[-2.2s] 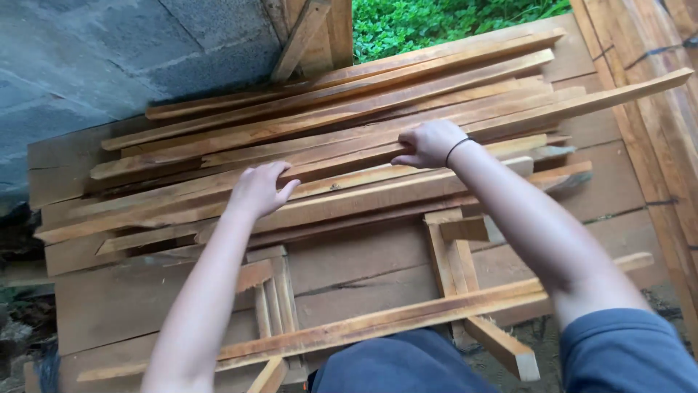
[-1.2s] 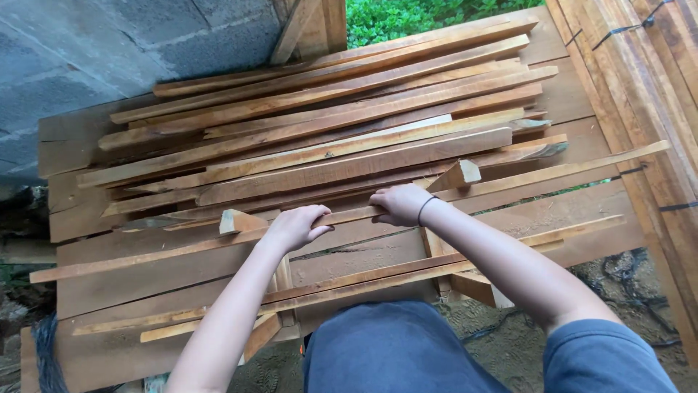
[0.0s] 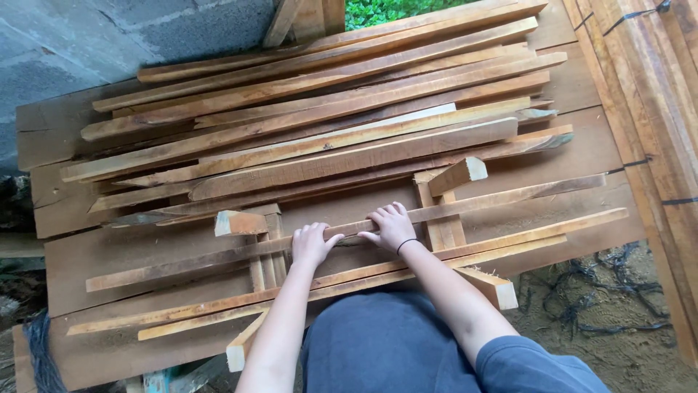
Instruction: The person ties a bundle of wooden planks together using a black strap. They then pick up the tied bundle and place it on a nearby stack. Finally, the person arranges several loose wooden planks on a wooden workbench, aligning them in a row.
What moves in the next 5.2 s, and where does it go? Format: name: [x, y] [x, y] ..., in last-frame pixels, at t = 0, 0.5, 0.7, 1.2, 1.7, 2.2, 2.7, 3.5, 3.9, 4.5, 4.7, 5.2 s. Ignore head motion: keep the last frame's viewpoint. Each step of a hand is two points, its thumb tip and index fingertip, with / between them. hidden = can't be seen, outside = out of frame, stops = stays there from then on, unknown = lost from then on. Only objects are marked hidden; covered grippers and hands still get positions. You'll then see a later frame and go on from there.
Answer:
long brown wooden plank: [351, 229] [351, 240] [351, 242] [351, 248] [356, 263] [357, 253] [357, 251] [360, 278] stops
left hand: [340, 238]/[328, 229] [337, 252]/[325, 244] [344, 247]/[326, 245] [341, 254]/[325, 246] [335, 260]/[325, 262] [341, 262]/[327, 251] [339, 261]/[330, 249] [336, 292]/[336, 278] [336, 264]/[328, 271] [347, 199]/[341, 206] [315, 143]/[308, 132] [297, 144]/[287, 134]
right hand: [362, 235]/[369, 218] [370, 246]/[374, 231] [363, 249]/[374, 233] [366, 250]/[378, 235] [371, 263]/[384, 248] [373, 261]/[381, 241] [376, 256]/[383, 239] [395, 279]/[392, 265] [379, 252]/[397, 260] [359, 179]/[365, 175] [360, 131]/[372, 103] [371, 116]/[378, 105]

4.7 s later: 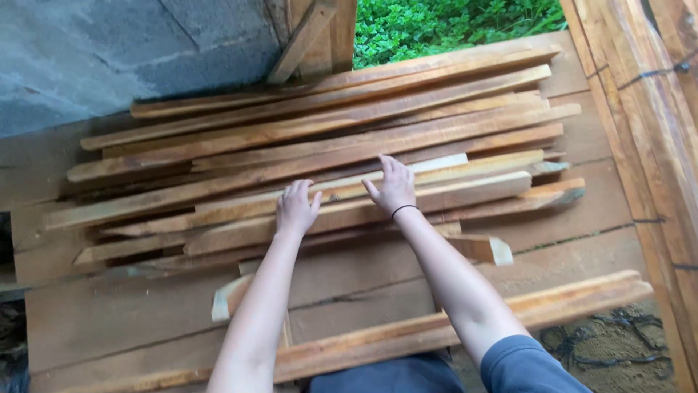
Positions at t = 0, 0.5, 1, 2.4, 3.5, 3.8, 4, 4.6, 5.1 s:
long tan plank with a pale end: [318, 163] [331, 169] [346, 246] [347, 278] [348, 298] [351, 312] [351, 312] [351, 315] [352, 321]
left hand: [319, 195]/[312, 182] [300, 190]/[290, 179] [277, 281]/[283, 260] [325, 279]/[315, 271] [331, 301]/[320, 291] [334, 311]/[320, 302] [332, 311]/[322, 304] [323, 308]/[315, 312] [321, 308]/[316, 320]
right hand: [366, 183]/[380, 155] [378, 165]/[385, 154] [409, 249]/[411, 226] [382, 270]/[390, 262] [384, 299]/[395, 283] [384, 306]/[397, 295] [384, 305]/[398, 293] [386, 305]/[398, 296] [390, 296]/[400, 298]

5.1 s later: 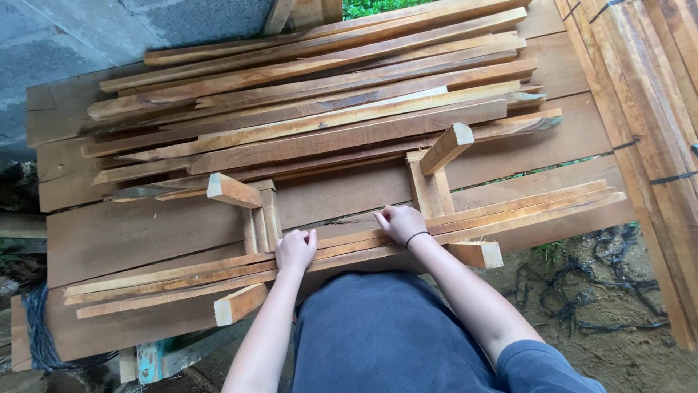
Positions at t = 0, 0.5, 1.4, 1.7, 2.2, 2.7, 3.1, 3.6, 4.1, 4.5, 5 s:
yellowish plank with a pointed end: [324, 121] [324, 121] [327, 116] [327, 118] [336, 189] [335, 199] [334, 201] [338, 212] [338, 216] [340, 225] [339, 228]
left hand: [313, 232]/[309, 245] [316, 201]/[312, 209] [293, 136]/[287, 127] [271, 137]/[267, 124] [298, 207]/[297, 192] [308, 212]/[310, 204] [315, 205]/[310, 200] [322, 224]/[307, 214] [319, 227]/[306, 219] [319, 229]/[306, 226] [316, 227]/[309, 236]
right hand: [376, 217]/[386, 221] [365, 179]/[372, 179] [370, 121]/[378, 110] [381, 122]/[389, 103] [393, 190]/[394, 176] [377, 200]/[377, 191] [368, 196]/[372, 189] [369, 214]/[377, 199] [370, 220]/[377, 204] [370, 219]/[381, 211] [372, 219]/[381, 220]

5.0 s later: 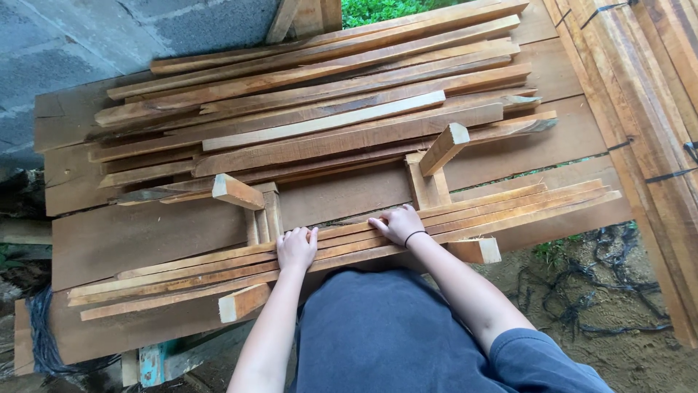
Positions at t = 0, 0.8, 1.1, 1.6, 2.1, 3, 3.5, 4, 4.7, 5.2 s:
orange plank with a dark streak: [316, 110] [316, 110] [318, 119] [320, 120] [324, 140] [323, 127] stops
short pale wooden plank: [325, 122] [325, 122] [325, 122] [325, 122] [327, 124] [323, 127] [329, 194] [334, 200] [336, 205] [338, 220]
left hand: [316, 230]/[309, 239] [329, 152]/[326, 160] [307, 138]/[294, 128] [310, 140]/[293, 127] [311, 146]/[296, 136] [298, 151]/[285, 137] [298, 209]/[290, 201] [312, 214]/[316, 204] [322, 212]/[314, 204] [330, 229]/[317, 220]
right hand: [371, 221]/[380, 222] [357, 139]/[363, 139] [355, 127]/[364, 111] [350, 125]/[364, 110] [354, 132]/[363, 123] [352, 125]/[362, 114] [377, 200]/[382, 182] [372, 203]/[376, 194] [366, 201]/[371, 192] [370, 222]/[384, 207]

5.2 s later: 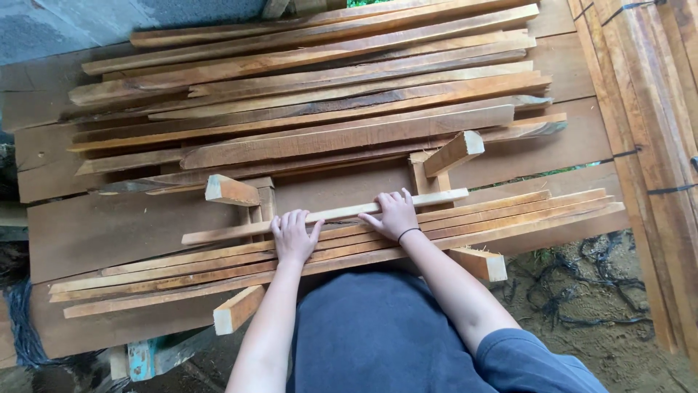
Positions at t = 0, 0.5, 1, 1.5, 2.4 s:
short pale wooden plank: [329, 215] [333, 224] [330, 227] [335, 240] [334, 248]
left hand: [321, 223]/[308, 213] [317, 226]/[311, 227] [319, 231]/[311, 223] [321, 236]/[313, 240] [316, 250]/[316, 237]
right hand: [362, 217]/[377, 202] [369, 219]/[375, 215] [369, 229]/[376, 210] [370, 238]/[378, 225] [368, 247]/[371, 229]

